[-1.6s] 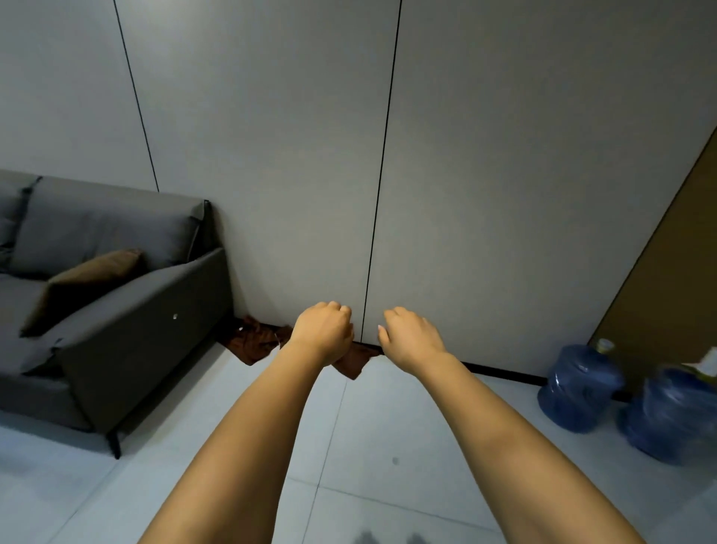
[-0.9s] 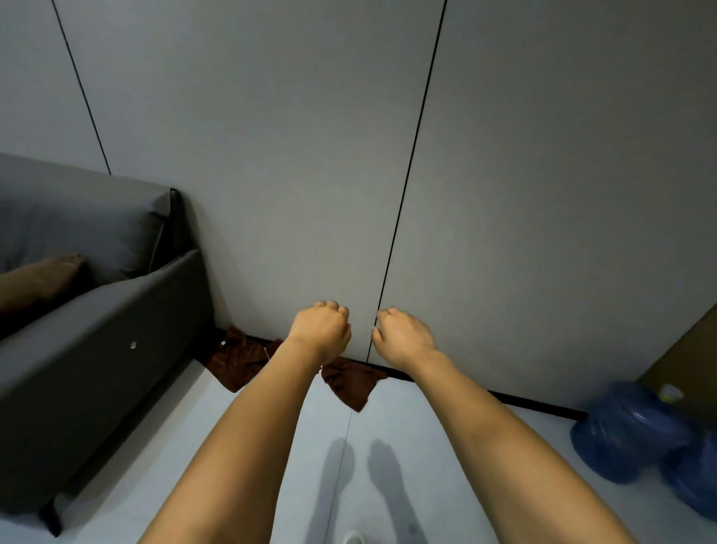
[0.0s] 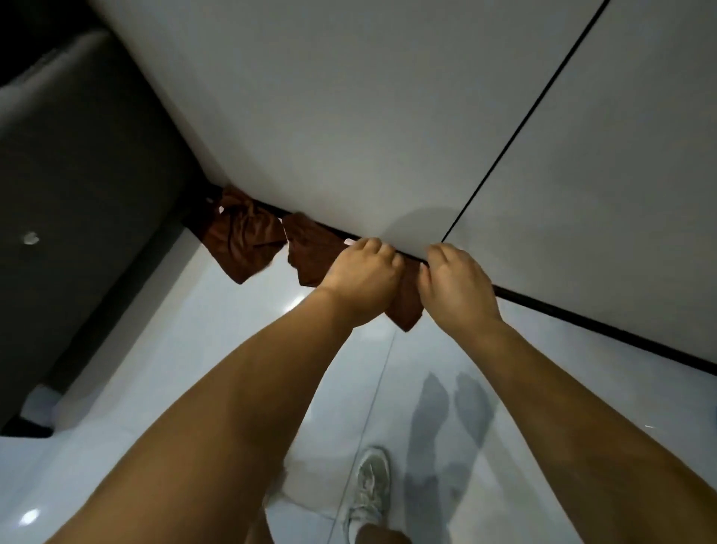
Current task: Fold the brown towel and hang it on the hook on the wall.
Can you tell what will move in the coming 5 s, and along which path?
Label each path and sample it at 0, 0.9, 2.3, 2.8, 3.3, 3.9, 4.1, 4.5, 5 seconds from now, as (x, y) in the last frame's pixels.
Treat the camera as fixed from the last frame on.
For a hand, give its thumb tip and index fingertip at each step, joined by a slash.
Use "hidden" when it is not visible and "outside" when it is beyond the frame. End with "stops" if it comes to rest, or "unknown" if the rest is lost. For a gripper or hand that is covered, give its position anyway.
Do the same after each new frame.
brown towel: (407, 296) (407, 296) (401, 282) (389, 293) (389, 308) (391, 300) (390, 302) (387, 305) (399, 295)
left hand: (382, 277)/(383, 268) (375, 296)/(376, 287) (370, 308)/(370, 304) (377, 303)/(379, 293) (386, 291)/(379, 282) (373, 275)/(372, 275) (371, 273)/(368, 276) (378, 279)/(364, 278) (338, 269)/(343, 265)
right hand: (427, 264)/(431, 256) (390, 304)/(395, 296) (400, 308)/(402, 307) (395, 295)/(399, 296) (391, 287)/(398, 286) (406, 282)/(416, 281) (400, 284)/(412, 284) (405, 286)/(418, 289) (432, 284)/(444, 287)

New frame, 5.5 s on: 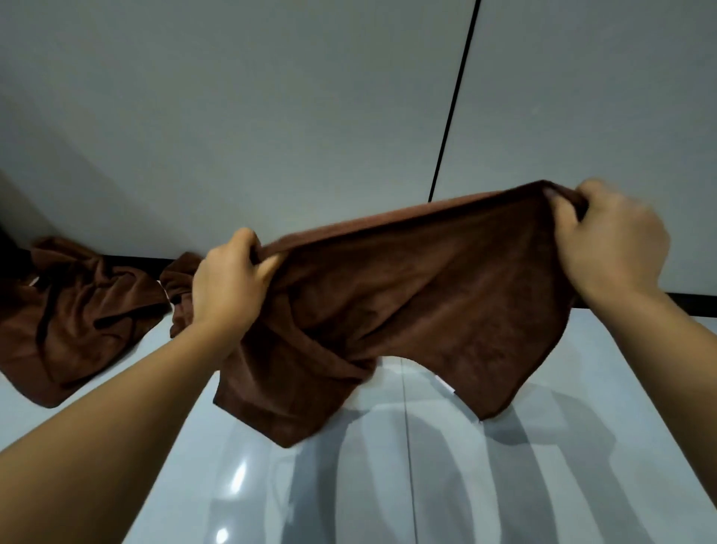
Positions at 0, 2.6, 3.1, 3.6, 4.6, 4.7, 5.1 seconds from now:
brown towel: (398, 294) (390, 318) (390, 315) (388, 350) (359, 324) (359, 326) (355, 344)
left hand: (275, 240)/(251, 257) (129, 317)/(127, 279) (107, 265)/(113, 288) (168, 273)/(159, 283) (368, 207)/(380, 204) (370, 210)/(384, 208) (387, 241)/(385, 219)

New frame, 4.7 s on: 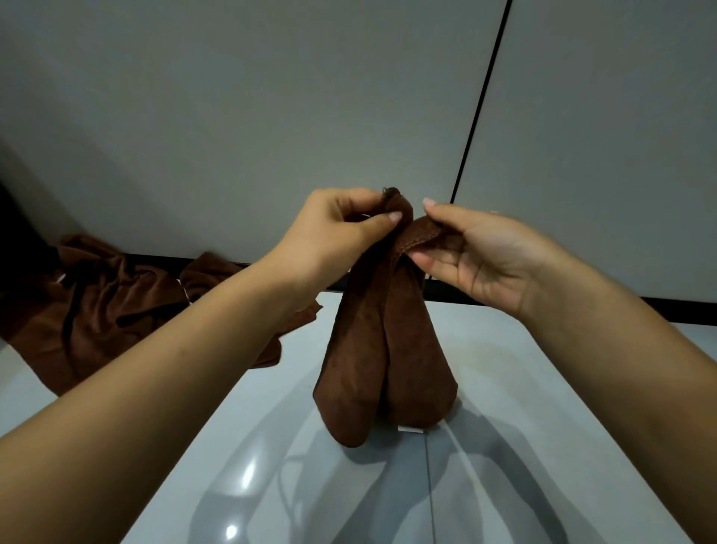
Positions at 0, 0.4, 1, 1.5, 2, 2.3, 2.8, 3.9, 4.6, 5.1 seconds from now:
brown towel: (385, 333) (382, 351) (321, 327) (308, 333) (313, 318) (303, 324) (300, 326) (324, 302) (369, 335) (373, 339)
left hand: (399, 215)/(414, 213) (416, 247)/(413, 224) (324, 185)/(364, 174) (307, 162)/(361, 151) (312, 152)/(364, 144) (308, 156)/(355, 148) (316, 169)/(367, 161) (258, 168)/(303, 153) (213, 239)/(242, 223) (204, 236)/(234, 218)
right hand: (415, 203)/(414, 218) (413, 209)/(402, 226) (344, 225)/(348, 208) (300, 237)/(302, 213) (325, 261)/(324, 233) (327, 210)/(324, 177) (296, 252)/(304, 237) (357, 411)/(368, 378) (460, 352)/(487, 337) (487, 297)/(497, 307)

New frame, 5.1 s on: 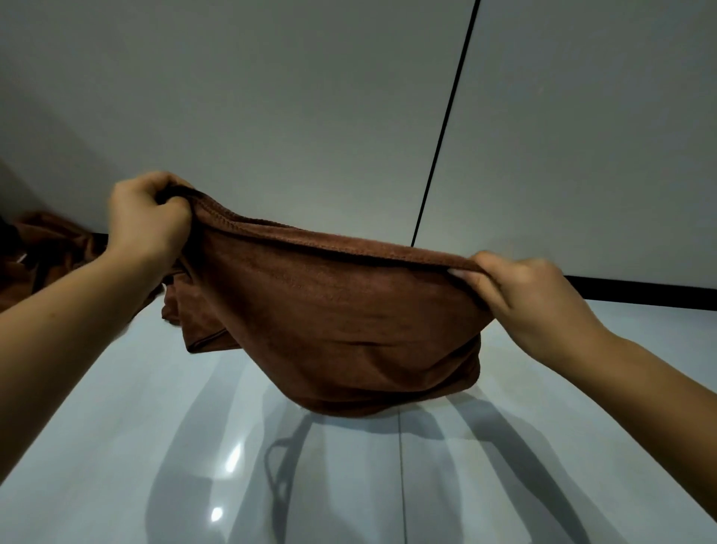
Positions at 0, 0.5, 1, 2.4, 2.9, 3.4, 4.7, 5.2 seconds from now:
brown towel: (342, 314) (326, 314) (332, 272) (358, 302) (385, 327) (370, 320) (306, 250) (313, 249)
left hand: (167, 208)/(199, 190) (147, 205)/(177, 185) (152, 206)/(173, 174) (154, 284)/(170, 268) (337, 237)/(352, 226) (391, 208)/(385, 209) (186, 63)/(191, 71) (156, 105)/(159, 110)
right hand: (451, 269)/(464, 282) (443, 269)/(494, 298) (480, 215)/(492, 196) (470, 138)/(459, 155) (369, 175)/(362, 180) (378, 179)/(368, 179) (441, 299)/(441, 297) (498, 247)/(487, 231)

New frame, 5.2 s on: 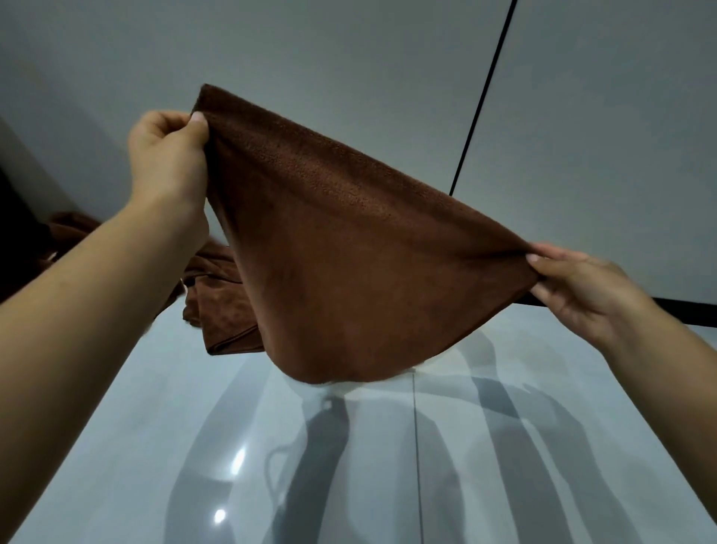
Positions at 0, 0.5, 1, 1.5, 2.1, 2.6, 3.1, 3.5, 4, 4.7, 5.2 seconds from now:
brown towel: (342, 258) (347, 274) (348, 256) (418, 275) (478, 326) (447, 326) (450, 299) (365, 308) (342, 308) (362, 313) (379, 321)
left hand: (199, 115)/(203, 121) (180, 134)/(182, 136) (175, 146)/(180, 145) (219, 207)/(223, 211) (413, 258)/(440, 236) (443, 254)/(432, 265) (362, 223)/(330, 257) (347, 206)/(310, 223) (379, 203)/(349, 211) (398, 184)/(357, 197) (399, 221)/(356, 233)
right hand: (526, 260)/(515, 244) (540, 246)/(530, 227) (527, 207)/(527, 205) (582, 115)/(567, 126) (474, 150)/(475, 152) (501, 131)/(502, 140) (560, 126)/(558, 138) (504, 230)/(520, 236) (404, 232)/(424, 185) (389, 225)/(406, 240) (432, 222)/(452, 236)

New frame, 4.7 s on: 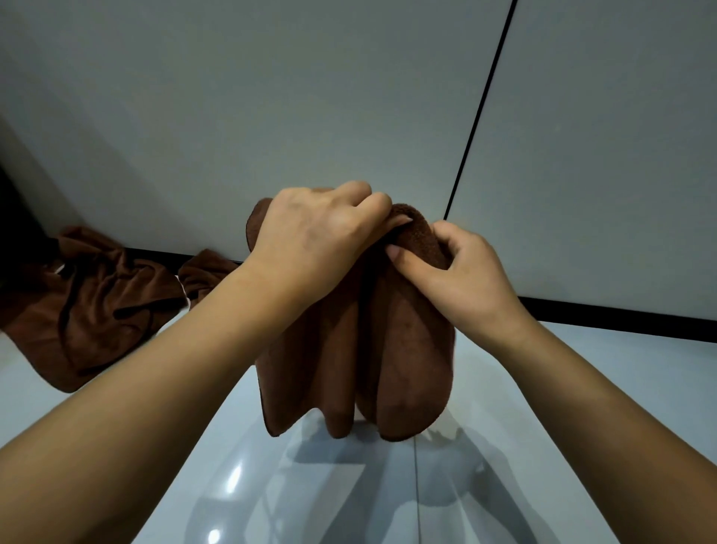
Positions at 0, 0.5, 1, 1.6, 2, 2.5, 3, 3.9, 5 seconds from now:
brown towel: (361, 325) (377, 334) (379, 333) hidden hidden hidden hidden hidden hidden
left hand: (395, 205)/(357, 217) (396, 239)/(355, 250) (369, 259)/(339, 265) unknown
right hand: (387, 243)/(402, 257) (427, 240)/(447, 252) (400, 272)/(423, 273) unknown

